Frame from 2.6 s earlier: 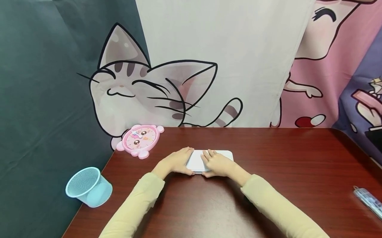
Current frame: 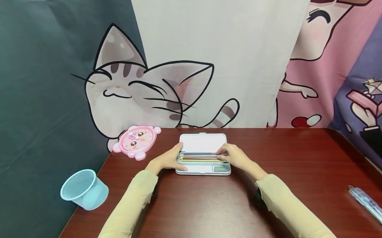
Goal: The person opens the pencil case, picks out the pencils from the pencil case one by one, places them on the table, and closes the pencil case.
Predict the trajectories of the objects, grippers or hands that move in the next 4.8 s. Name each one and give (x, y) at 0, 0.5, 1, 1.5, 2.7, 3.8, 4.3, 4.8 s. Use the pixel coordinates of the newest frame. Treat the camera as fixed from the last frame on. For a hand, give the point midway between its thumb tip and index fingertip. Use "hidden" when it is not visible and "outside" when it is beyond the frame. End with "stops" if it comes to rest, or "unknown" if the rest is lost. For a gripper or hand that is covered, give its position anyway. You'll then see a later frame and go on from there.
green pencil: hidden hidden hidden (209, 147) (252, 146) stops
yellow pencil: (202, 160) (202, 160) (202, 160) (202, 160) (202, 160) (202, 160) (202, 159) (213, 153)
right hand: (217, 156) (214, 157) (214, 157) (225, 149) (264, 148) (216, 161) (214, 162) (224, 151)

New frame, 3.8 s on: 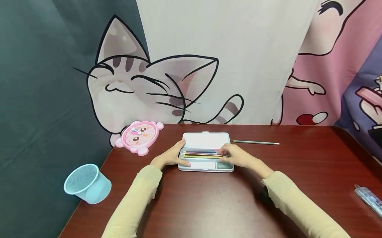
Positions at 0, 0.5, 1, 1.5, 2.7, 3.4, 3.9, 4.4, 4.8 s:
yellow pencil: (205, 157) (205, 156) (216, 150) (252, 141) (256, 143) stops
dark green pencil: hidden hidden hidden (205, 157) (205, 157) (205, 157) (205, 157) (205, 156) (210, 150)
right hand: (219, 158) (217, 159) (228, 149) (263, 143) (269, 146) (238, 147) (214, 160) (215, 158) (225, 152)

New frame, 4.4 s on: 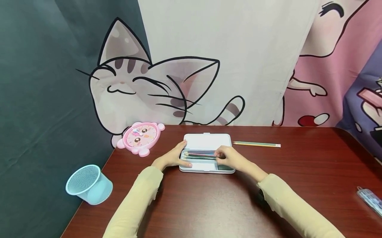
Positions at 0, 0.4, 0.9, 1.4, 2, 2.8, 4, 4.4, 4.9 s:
dark green pencil: (206, 157) (212, 151) (239, 145) (258, 145) (260, 148) (258, 145) (263, 146) stops
red pencil: (207, 156) (207, 156) (207, 156) (207, 156) (207, 156) (207, 156) (205, 155) (210, 150) (226, 144)
right hand: (216, 159) (226, 153) (246, 148) (266, 148) (270, 149) (264, 147) (216, 158) (218, 151) (234, 147)

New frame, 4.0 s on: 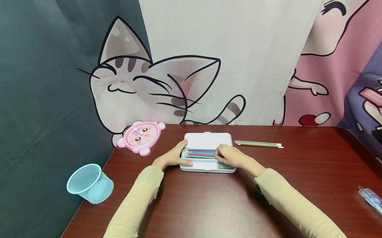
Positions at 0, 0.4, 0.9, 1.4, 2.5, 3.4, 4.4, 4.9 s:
red pencil: (206, 155) (211, 150) (227, 144) (251, 139) (260, 148) (267, 147) stops
right hand: (217, 157) (219, 151) (235, 146) (259, 143) (267, 150) (240, 149) (224, 153) (228, 150)

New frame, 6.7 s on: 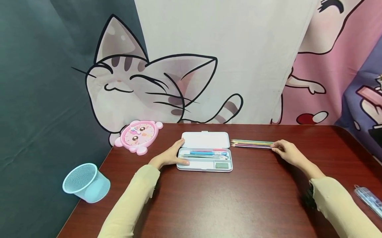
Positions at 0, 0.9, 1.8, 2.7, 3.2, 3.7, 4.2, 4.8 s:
teal pencil: hidden hidden (202, 156) (217, 148) (238, 146) (258, 150) stops
right hand: (273, 149) (236, 149) (211, 160) (226, 151) (248, 148) (269, 152) (269, 152) (227, 154)

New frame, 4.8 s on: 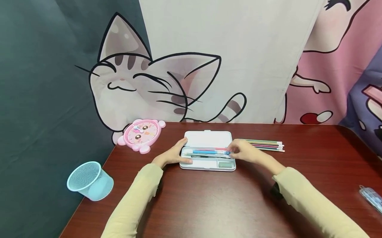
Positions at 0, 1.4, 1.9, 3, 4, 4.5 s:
pale blue-green pencil: (207, 156) (240, 147) (260, 151) (264, 152) stops
right hand: (230, 154) (256, 151) (279, 153) (231, 145) (230, 147) unknown

